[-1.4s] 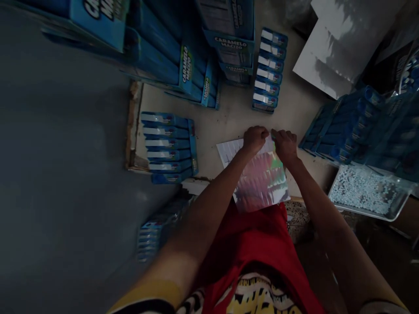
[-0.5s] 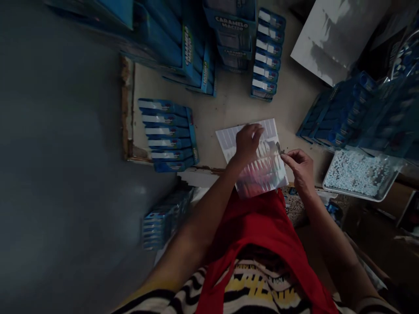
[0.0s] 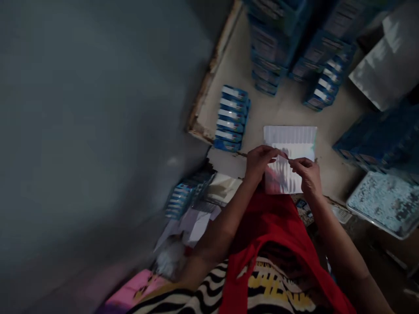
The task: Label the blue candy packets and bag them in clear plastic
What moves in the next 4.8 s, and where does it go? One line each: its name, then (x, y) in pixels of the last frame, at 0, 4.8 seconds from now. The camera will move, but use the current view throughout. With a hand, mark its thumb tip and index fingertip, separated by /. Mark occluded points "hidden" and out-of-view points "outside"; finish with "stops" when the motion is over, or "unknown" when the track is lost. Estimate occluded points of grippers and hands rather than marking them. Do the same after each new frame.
left hand: (277, 149)/(273, 152) (225, 111)/(219, 109)
right hand: (287, 160)/(291, 164) (292, 153)/(299, 148)

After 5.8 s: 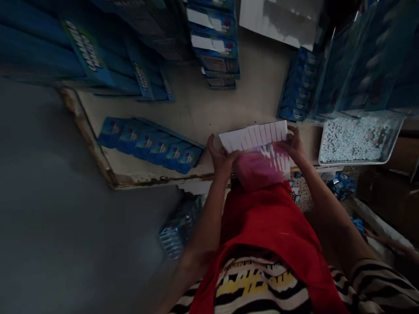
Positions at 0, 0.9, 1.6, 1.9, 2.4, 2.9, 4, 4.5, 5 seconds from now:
holographic sticker sheet: (259, 159) (256, 155) (258, 164) (255, 165) (262, 164) (270, 166) (270, 153) (270, 147) (270, 147)
holographic label strip: hidden hidden hidden hidden hidden hidden (237, 155) (224, 148) (186, 160)
holographic label strip: hidden hidden hidden hidden hidden hidden hidden (231, 167) (204, 174)
left hand: (240, 149)/(217, 139) (235, 155)/(231, 148) (234, 151)/(233, 153) (237, 148)/(237, 150) (243, 149)/(243, 150) (237, 146)/(237, 149) (224, 138)/(228, 145) (189, 139)/(217, 139) (151, 169)/(173, 168)

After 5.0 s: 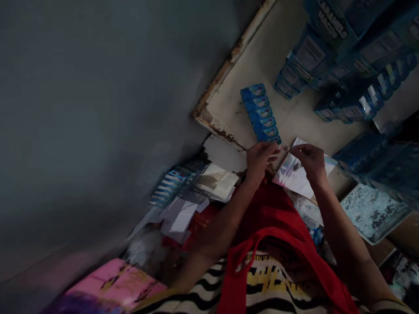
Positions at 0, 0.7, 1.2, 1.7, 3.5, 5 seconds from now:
holographic label strip: (283, 148) (245, 93) (248, 92) (246, 89) (248, 92) (248, 92)
holographic label strip: (296, 167) (258, 105) (263, 101) (260, 93) (252, 105) (253, 104)
left hand: (278, 142)/(272, 147) (234, 88)/(236, 98) (238, 89)/(237, 99) unknown
right hand: (288, 146)/(290, 150) (255, 86)/(257, 90) (255, 82)/(265, 83) (253, 74)/(259, 79) (265, 101)/(268, 99) (297, 165)/(296, 164)

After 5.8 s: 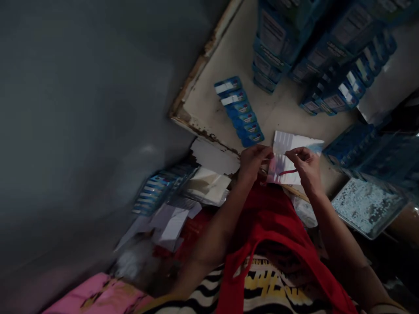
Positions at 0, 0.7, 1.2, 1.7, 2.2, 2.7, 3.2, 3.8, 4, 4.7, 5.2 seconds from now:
holographic label strip: (280, 155) (234, 111) (240, 112) (233, 109) stops
holographic label strip: (288, 172) (247, 125) (253, 122) (244, 125) (234, 122) (238, 122) stops
holographic label strip: hidden hidden hidden hidden hidden hidden hidden hidden hidden (299, 155) (287, 153)
holographic label strip: hidden hidden hidden hidden hidden hidden hidden hidden hidden (301, 173) (293, 168)
left hand: (273, 147)/(268, 150) (222, 111)/(224, 117) (229, 113)/(229, 117) (238, 126)/(237, 131) (227, 124)/(224, 130) (233, 123)/(230, 128) (264, 153)/(259, 153) (286, 141)/(288, 141) (287, 141)/(287, 141) (289, 135)/(289, 137) (286, 146)/(279, 150)
right hand: (285, 151)/(287, 155) (240, 104)/(244, 107) (246, 99)/(258, 102) (239, 102)/(253, 107) (244, 113)/(250, 108) (245, 111)/(255, 106) (274, 131)/(275, 129) (296, 144)/(295, 136) (294, 145)/(290, 139) (303, 157)/(303, 160) (294, 154)/(295, 157)

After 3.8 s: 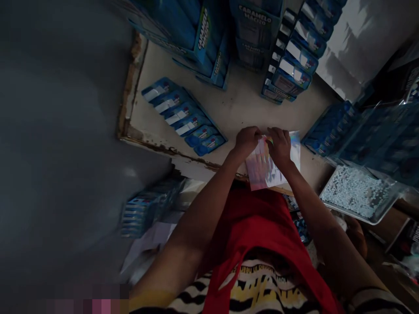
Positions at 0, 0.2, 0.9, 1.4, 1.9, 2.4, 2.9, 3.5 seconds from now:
holographic sticker sheet: (272, 161) (273, 161) (272, 156) (265, 155) stops
holographic label strip: hidden hidden (261, 154) (242, 155) (189, 141) (195, 137) (184, 138) (184, 138)
holographic label strip: hidden hidden (269, 174) (252, 172) (207, 154) (215, 150) (205, 150) (198, 155)
left hand: (259, 137)/(261, 137) (259, 137)/(259, 138) (254, 132)/(256, 133) (240, 148)/(240, 152) (180, 142)/(183, 145) (188, 139)/(190, 143) (171, 153)/(191, 155) (189, 161)/(193, 163)
right hand: (269, 139)/(267, 130) (267, 141)/(262, 134) (266, 155)/(271, 158) (247, 156)/(255, 158) (195, 132)/(203, 135) (204, 127)/(215, 125) (193, 121)/(213, 124) (200, 147)/(212, 135)

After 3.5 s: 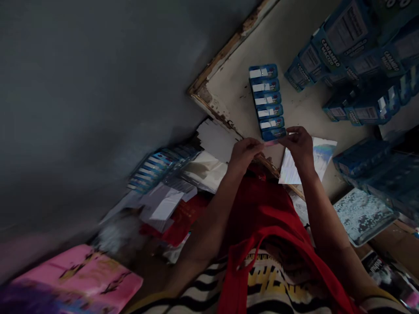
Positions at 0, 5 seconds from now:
holographic sticker sheet: (309, 160) (299, 171)
holographic label strip: (271, 142) (265, 135)
left hand: (267, 145)/(261, 146) (258, 184)/(257, 186)
right hand: (279, 137)/(288, 131) (298, 191)/(295, 193)

